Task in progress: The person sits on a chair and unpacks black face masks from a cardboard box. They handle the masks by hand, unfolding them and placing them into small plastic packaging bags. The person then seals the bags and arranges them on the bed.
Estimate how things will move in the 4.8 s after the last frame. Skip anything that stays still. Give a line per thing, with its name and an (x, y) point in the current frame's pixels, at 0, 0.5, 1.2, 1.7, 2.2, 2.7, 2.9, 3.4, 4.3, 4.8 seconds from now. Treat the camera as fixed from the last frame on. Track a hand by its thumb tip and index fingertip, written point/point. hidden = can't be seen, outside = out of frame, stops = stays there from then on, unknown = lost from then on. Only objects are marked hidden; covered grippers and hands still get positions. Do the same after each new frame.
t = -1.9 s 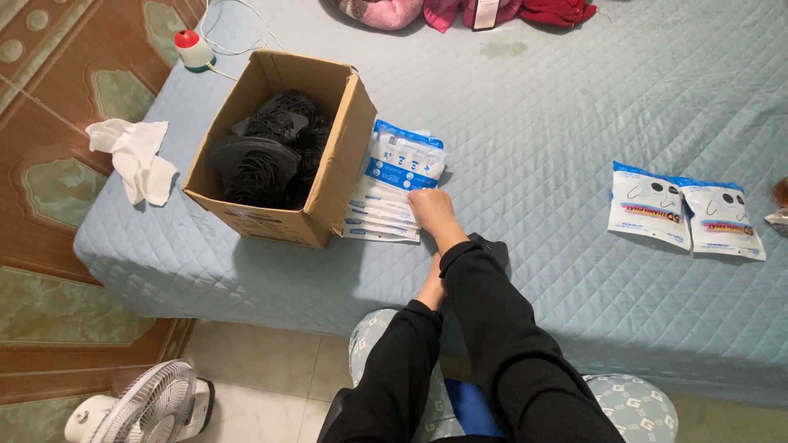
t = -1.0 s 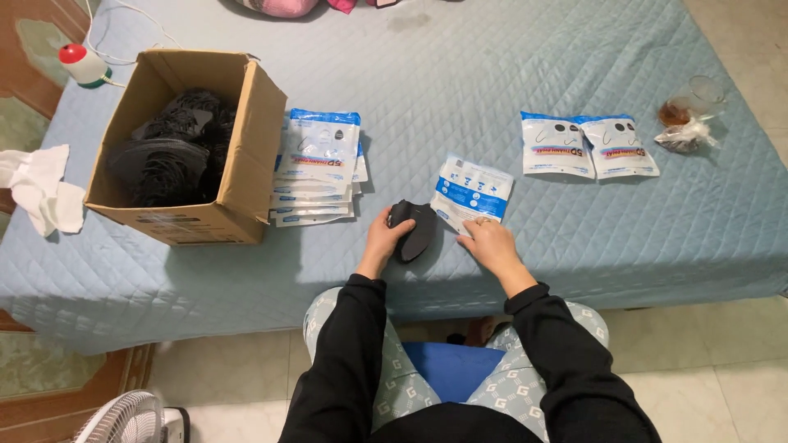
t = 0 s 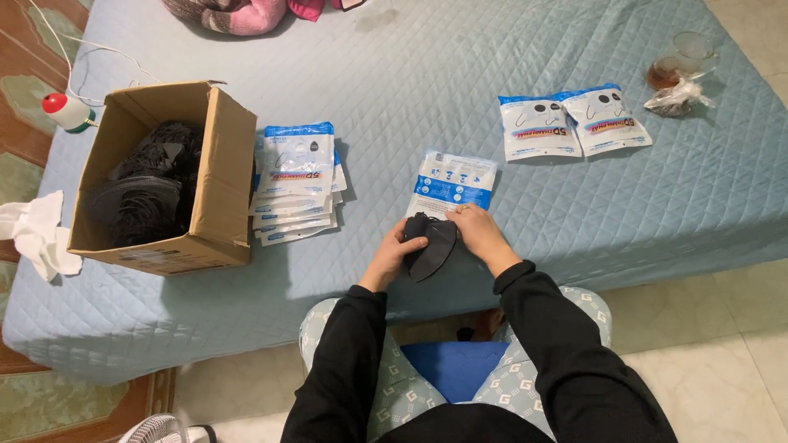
blue and white plastic mask bag: (453, 190) (455, 190) (460, 194) (453, 202) (444, 204) (440, 200) (440, 198) (434, 206) (431, 212) (435, 198)
small stack of black masks: (430, 245) (427, 248) (423, 246) (421, 253) (418, 260) (426, 247) (423, 244) (417, 245) hidden hidden
left hand: (430, 239)/(424, 218) (426, 238)/(422, 220) (421, 238)/(414, 209) (427, 234)/(425, 219) (418, 234)/(421, 234) (447, 252)/(425, 218) (436, 245)/(419, 220) (430, 241)/(416, 240) (387, 223)/(381, 228) (402, 223)/(413, 226)
right hand: (450, 223)/(449, 221) (445, 219)/(445, 219) (440, 220)/(444, 222) (433, 223)/(437, 227) (420, 234)/(424, 239) (444, 220)/(447, 225) (435, 223)/(439, 227) (427, 231)/(432, 234) (422, 241)/(426, 238) (450, 225)/(442, 197)

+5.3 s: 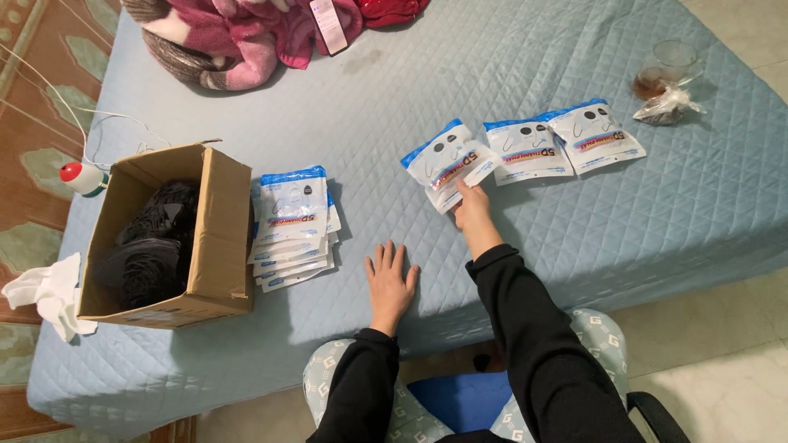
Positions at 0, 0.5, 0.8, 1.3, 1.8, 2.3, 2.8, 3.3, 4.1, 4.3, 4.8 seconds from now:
thick bundle of black masks: (135, 271) (135, 271) (135, 271) (135, 271) (135, 271) (135, 271) (135, 271) (135, 271) (135, 271) (135, 271) (154, 256)
left hand: (416, 265)/(403, 247) (415, 274)/(401, 255) (414, 274)/(399, 254) (415, 296)/(393, 270) unknown
right hand: (458, 175)/(463, 176) (457, 183)/(469, 187) (479, 219)/(485, 217) (515, 258)/(511, 254) (491, 302)/(506, 297) (514, 351)/(546, 358) (459, 363)/(472, 355) (448, 365)/(461, 356) (427, 265)/(424, 265) (412, 268)/(413, 242) (409, 280)/(412, 245)

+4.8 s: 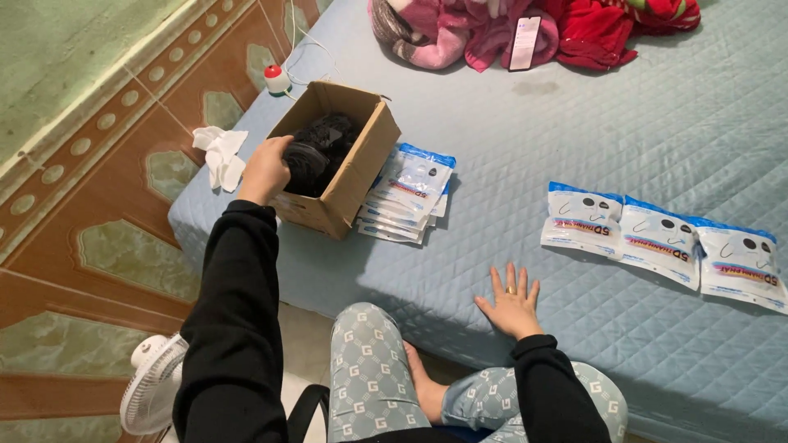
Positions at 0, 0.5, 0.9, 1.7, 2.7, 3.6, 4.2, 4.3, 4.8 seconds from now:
thick bundle of black masks: (303, 165) (307, 165) (298, 164) (477, 276) (494, 299) (515, 286) (518, 292) stops
left hand: (285, 163)/(297, 138) (289, 167)/(289, 130) (275, 168)/(280, 150) (462, 283)/(452, 270) (484, 296)/(481, 294) (497, 302)/(497, 283) (498, 314)/(501, 277) (495, 304)/(487, 268) (496, 301)/(489, 276)
right hand: (475, 297)/(493, 270) (477, 297)/(497, 269) (476, 297)/(496, 269) (538, 283)/(533, 262) (497, 298)/(498, 298) (550, 275)/(498, 295) (525, 284)/(511, 284) stops

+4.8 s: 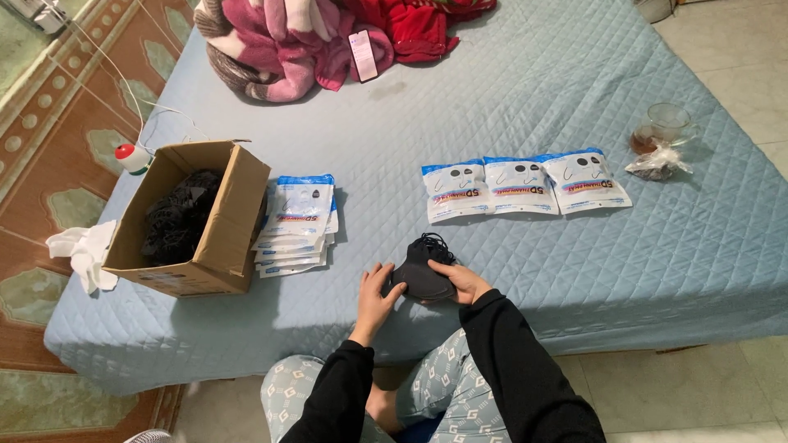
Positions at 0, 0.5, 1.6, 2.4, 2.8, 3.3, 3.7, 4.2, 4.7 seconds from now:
thick bundle of black masks: (424, 272) (425, 271) (426, 270) (425, 273) (438, 262) (441, 259) (437, 264) stops
single black face mask: hidden hidden hidden (369, 278) (352, 263) (356, 269) (357, 273) (357, 266) (357, 266)
left hand: (407, 285)/(396, 264) (407, 286)/(394, 270) (410, 287)/(400, 276) (388, 280)/(384, 268) (363, 270)/(361, 261) (365, 273)/(364, 266) (363, 270)/(364, 267) (362, 273)/(352, 264) (408, 274)/(398, 264)
right hand: (427, 263)/(416, 266) (427, 260)/(420, 265) (422, 262)/(418, 267) (429, 267)/(423, 264) (441, 253)/(433, 257) (454, 248)/(443, 253) (445, 254)/(436, 261) (438, 254)/(432, 262) (430, 261)/(427, 261)

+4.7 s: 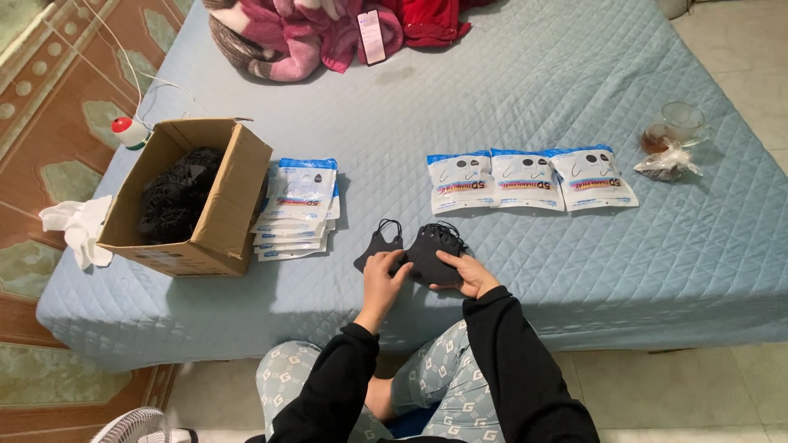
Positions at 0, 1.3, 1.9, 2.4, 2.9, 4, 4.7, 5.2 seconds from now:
single black face mask: hidden hidden (407, 248) (372, 243) (377, 249) (374, 251) (382, 250) (382, 248)
left hand: (411, 263)/(401, 252) (413, 266)/(403, 249) (392, 258)/(392, 251) (360, 253)/(360, 247) (363, 256)/(365, 249) (360, 257)/(359, 249) (396, 278)/(365, 232) (394, 276)/(366, 232)
right hand: (434, 251)/(431, 251) (430, 253)/(431, 248) (437, 250)/(431, 252) (447, 245)/(440, 244) stops

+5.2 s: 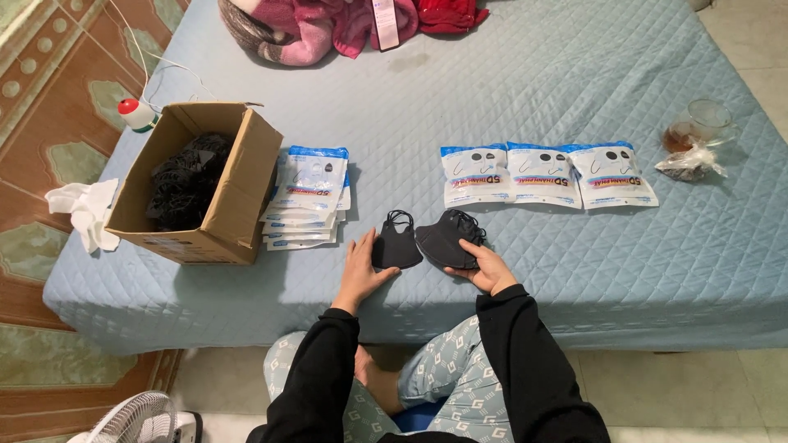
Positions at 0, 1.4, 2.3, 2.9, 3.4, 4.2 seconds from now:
single black face mask: hidden (422, 243) (395, 240) stops
left hand: (400, 271)/(373, 226) (405, 252)/(402, 249) (371, 249)/(369, 240) (372, 245)/(372, 238) stops

